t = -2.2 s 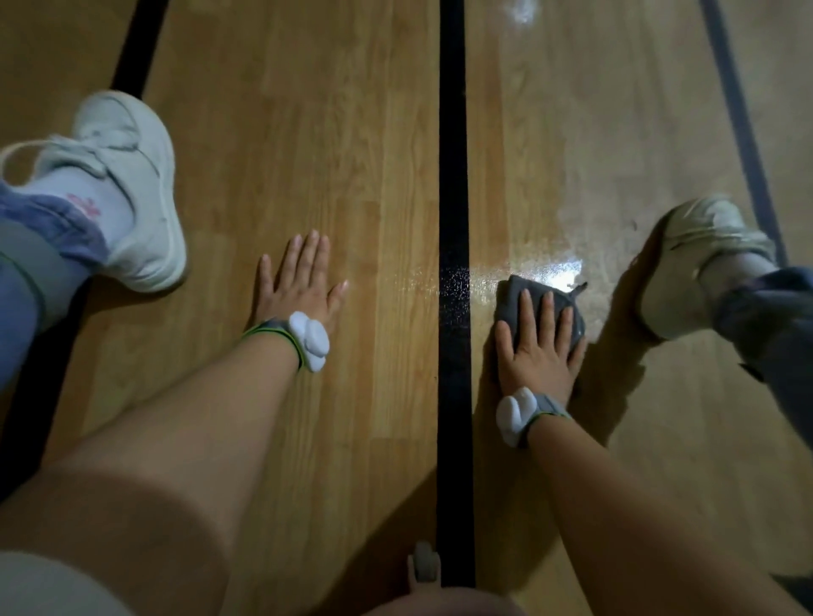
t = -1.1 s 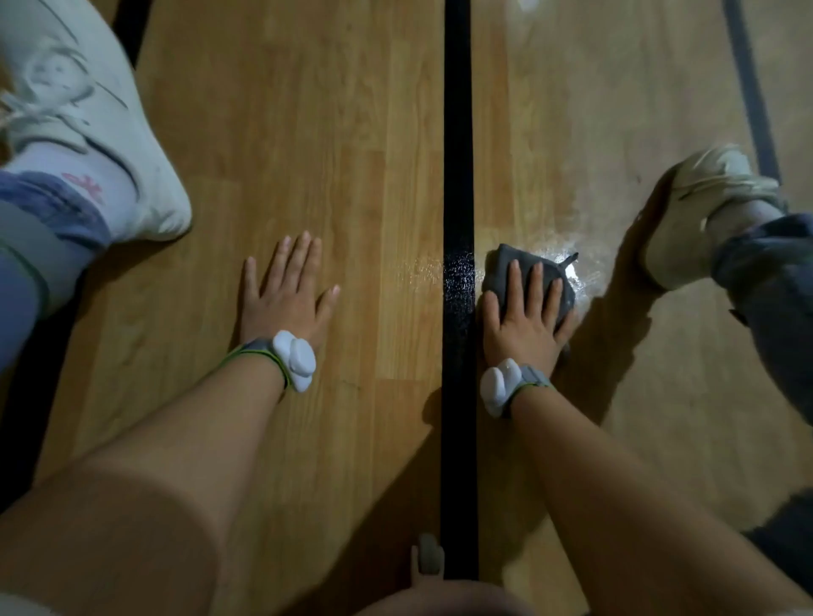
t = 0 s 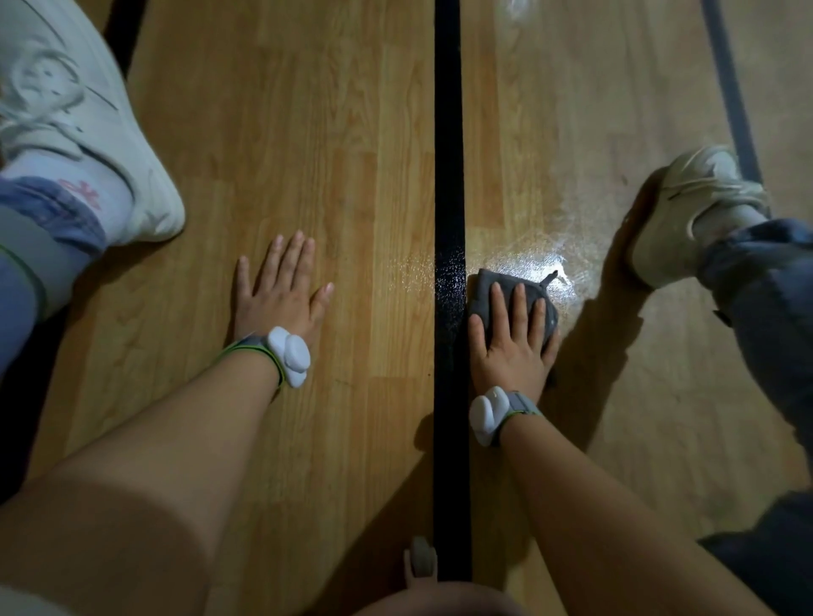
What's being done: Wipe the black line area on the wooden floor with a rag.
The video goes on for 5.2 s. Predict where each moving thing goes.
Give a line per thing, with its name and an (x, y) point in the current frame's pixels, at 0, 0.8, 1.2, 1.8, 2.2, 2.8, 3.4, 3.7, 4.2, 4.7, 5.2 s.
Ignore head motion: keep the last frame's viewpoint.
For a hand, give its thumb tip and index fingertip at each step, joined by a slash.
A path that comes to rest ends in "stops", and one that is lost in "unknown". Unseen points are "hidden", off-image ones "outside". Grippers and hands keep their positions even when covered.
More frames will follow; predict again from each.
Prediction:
dark gray folded rag: (513, 318) (412, 360) (476, 356) (486, 358) (512, 368) (419, 394) (535, 387) (519, 395) (434, 419) (530, 413) (405, 464)
left hand: (325, 281)/(303, 235) (319, 306)/(300, 264) (336, 348)/(320, 297) (342, 347)/(320, 298) (341, 346)/(320, 296) (334, 345)/(319, 297) (339, 396)/(308, 337) (334, 406)/(302, 351) (329, 405)/(302, 350) (329, 403)/(301, 351) (316, 436)/(294, 382)
right hand: (478, 319)/(500, 285) (369, 367)/(387, 321) (434, 358)/(459, 316) (444, 358)/(470, 316) (476, 370)/(496, 328) (376, 399)/(404, 352) (498, 388)/(529, 351) (480, 387)/(513, 355) (390, 429)/(412, 379) (495, 415)/(525, 378) (358, 484)/(379, 427)

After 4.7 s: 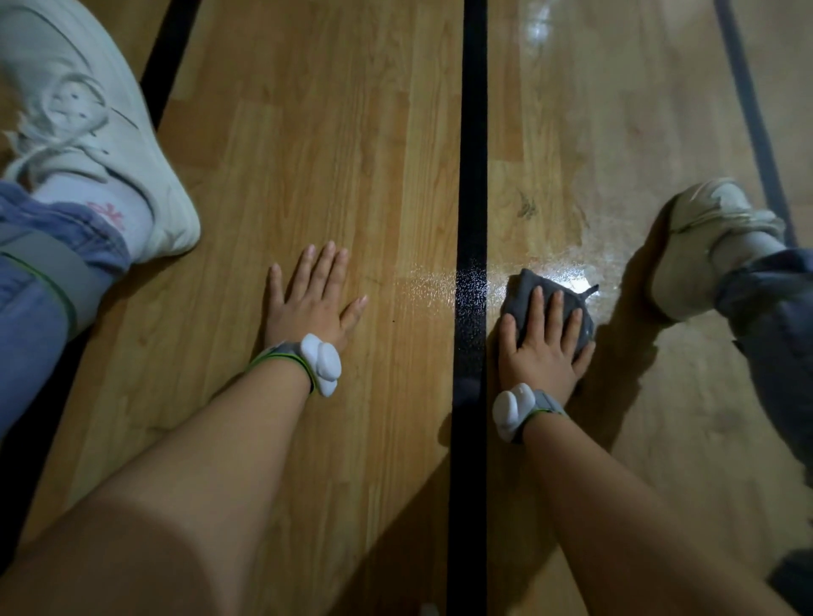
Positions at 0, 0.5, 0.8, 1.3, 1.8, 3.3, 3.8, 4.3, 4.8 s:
dark gray folded rag: (545, 318) (427, 354) (521, 353) (482, 389) (477, 390) (477, 428) (521, 440) (460, 475) (502, 479)
left hand: (360, 292)/(337, 244) (348, 316)/(330, 271) (355, 344)/(330, 294) (358, 341)/(333, 294) (361, 341)/(335, 293) (353, 393)/(331, 338) (349, 389)/(326, 338) (332, 441)/(309, 386) (332, 438)/(310, 384)
right hand: (512, 319)/(541, 288) (384, 366)/(404, 321) (485, 358)/(511, 319) (443, 385)/(476, 346) (430, 385)/(465, 344) (433, 423)/(471, 378) (483, 441)/(514, 398) (413, 467)/(454, 424) (460, 483)/(492, 433)

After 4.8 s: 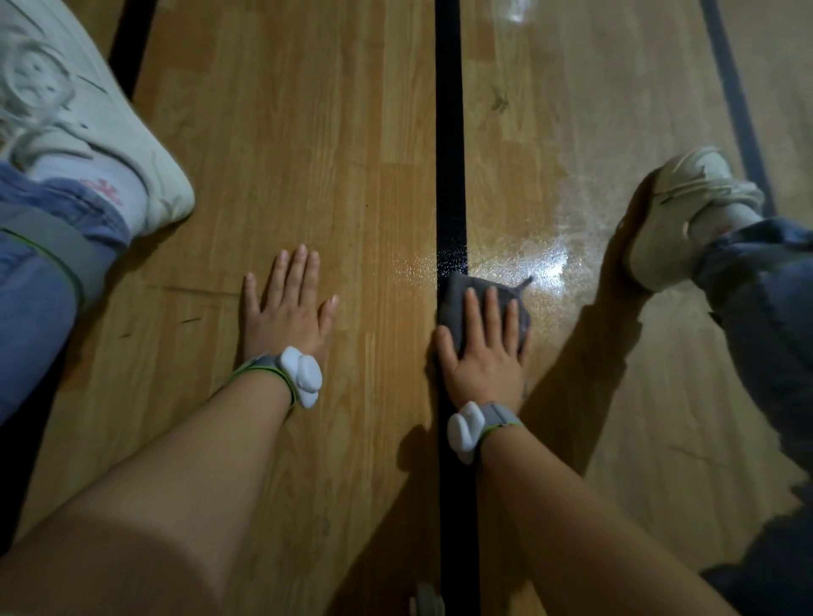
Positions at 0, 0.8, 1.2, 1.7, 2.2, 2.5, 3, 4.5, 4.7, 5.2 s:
dark gray folded rag: (484, 326) (438, 366) (440, 366) (472, 363) (464, 387) (420, 404) (538, 401) (559, 444) (536, 453) (445, 479)
left hand: (329, 295)/(307, 249) (333, 291)/(308, 247) (340, 328)/(316, 280) (337, 343)/(317, 297) (336, 343)/(317, 297) (337, 343)/(318, 297) (325, 403)/(298, 351) (326, 401)/(299, 350) (325, 402)/(297, 350) (330, 452)/(306, 396)
right hand: (446, 331)/(474, 291) (393, 371)/(424, 322) (397, 367)/(419, 321) (435, 369)/(452, 325) (423, 383)/(453, 341) (380, 419)/(398, 368) (500, 399)/(532, 365) (523, 441)/(555, 403) (494, 443)/(531, 406) (403, 492)/(424, 434)

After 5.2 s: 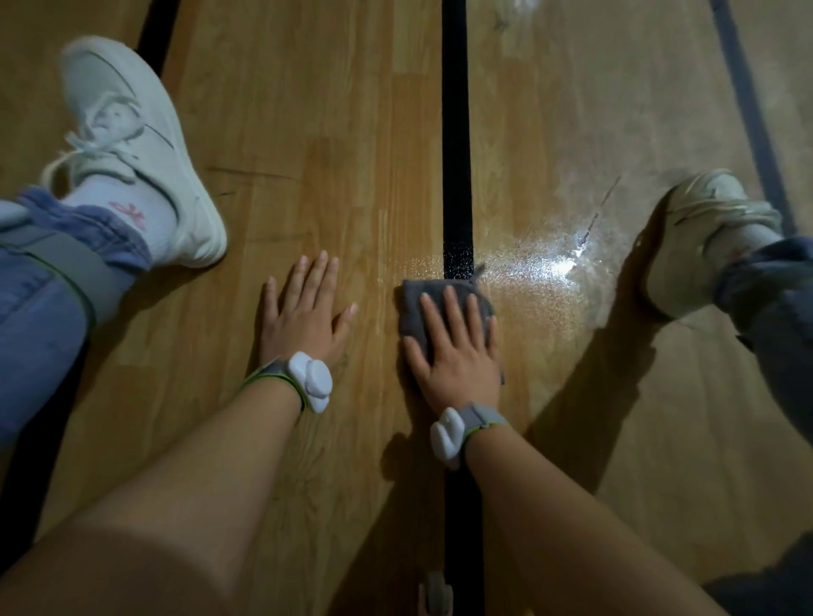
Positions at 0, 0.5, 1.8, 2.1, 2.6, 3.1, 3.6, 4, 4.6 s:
dark gray folded rag: (448, 330) (544, 338) (440, 398) (454, 397) (541, 397) (558, 411) (431, 447) (535, 453) (554, 450)
left hand: (348, 300)/(328, 253) (346, 322)/(322, 279) (348, 365)/(330, 317) (348, 369)/(326, 321) (353, 367)/(327, 321) (355, 366)/(331, 318) (346, 373)/(326, 324) (353, 437)/(327, 381) (358, 433)/(331, 381)
right hand: (412, 338)/(430, 295) (506, 335)/(540, 306) (395, 406)/(424, 358) (415, 411)/(437, 358) (500, 398)/(538, 361) (519, 411)/(553, 375) (381, 461)/(411, 406) (492, 456)/(526, 409) (514, 447)/(550, 410)

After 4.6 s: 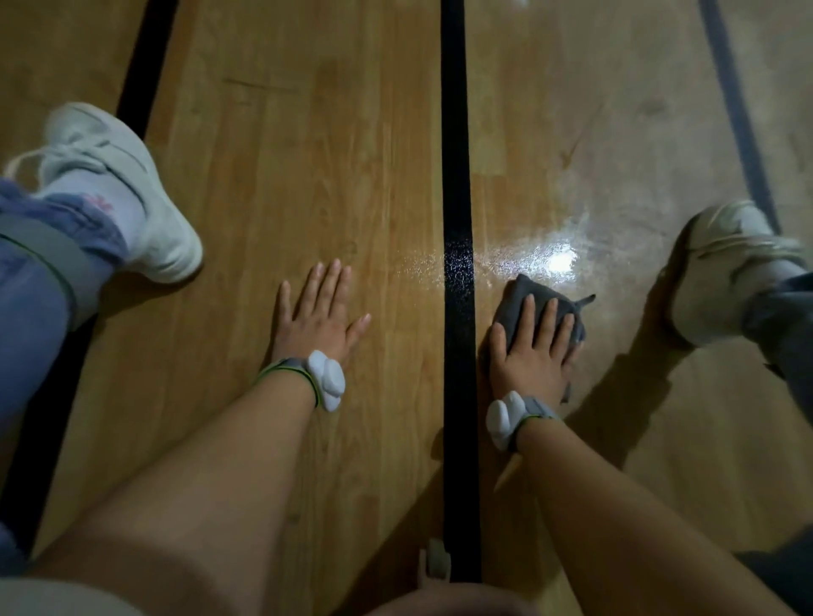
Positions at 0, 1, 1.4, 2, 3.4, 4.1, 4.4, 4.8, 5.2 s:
dark gray folded rag: (537, 328) (552, 363) (481, 385) (515, 400) (449, 447) (566, 458) (460, 480) (459, 487) (571, 488)
left hand: (364, 308)/(340, 261) (358, 307)/(343, 264) (353, 353)/(335, 304) (352, 364)/(329, 318) (346, 387)/(329, 340) (353, 441)/(331, 385) (351, 435)/(331, 382) (353, 432)/(333, 380) (360, 480)/(327, 424)
right hand: (502, 326)/(534, 297) (517, 365)/(547, 332) (438, 386)/(470, 346) (479, 407)/(507, 365) (404, 454)/(433, 401) (526, 451)/(563, 418) (413, 489)/(447, 436) (416, 507)/(440, 449) (528, 487)/(567, 448)

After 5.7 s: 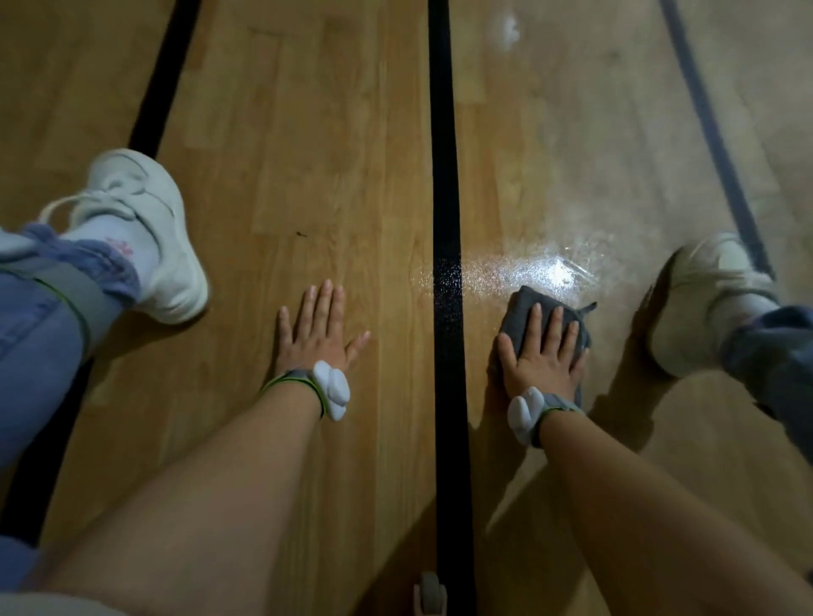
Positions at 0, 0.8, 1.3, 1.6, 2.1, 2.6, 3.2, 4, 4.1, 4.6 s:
dark gray folded rag: (544, 338) (482, 373) (502, 381) (559, 390) (425, 420) (561, 419) (421, 454) (522, 446) (522, 446) (575, 471)
left hand: (364, 327)/(333, 282) (361, 325)/(333, 282) (358, 324)/(333, 283) (354, 361)/(330, 313) (349, 376)/(329, 332) (352, 379)/(330, 335) (344, 373)/(329, 332) (351, 440)/(318, 393) stops
right hand: (504, 336)/(539, 305) (441, 372)/(472, 334) (463, 388)/(491, 346) (519, 387)/(553, 356) (382, 443)/(404, 391) (524, 422)/(556, 385) (374, 475)/(402, 422) (479, 449)/(515, 408) (479, 450)/(516, 409) (537, 472)/(570, 432)

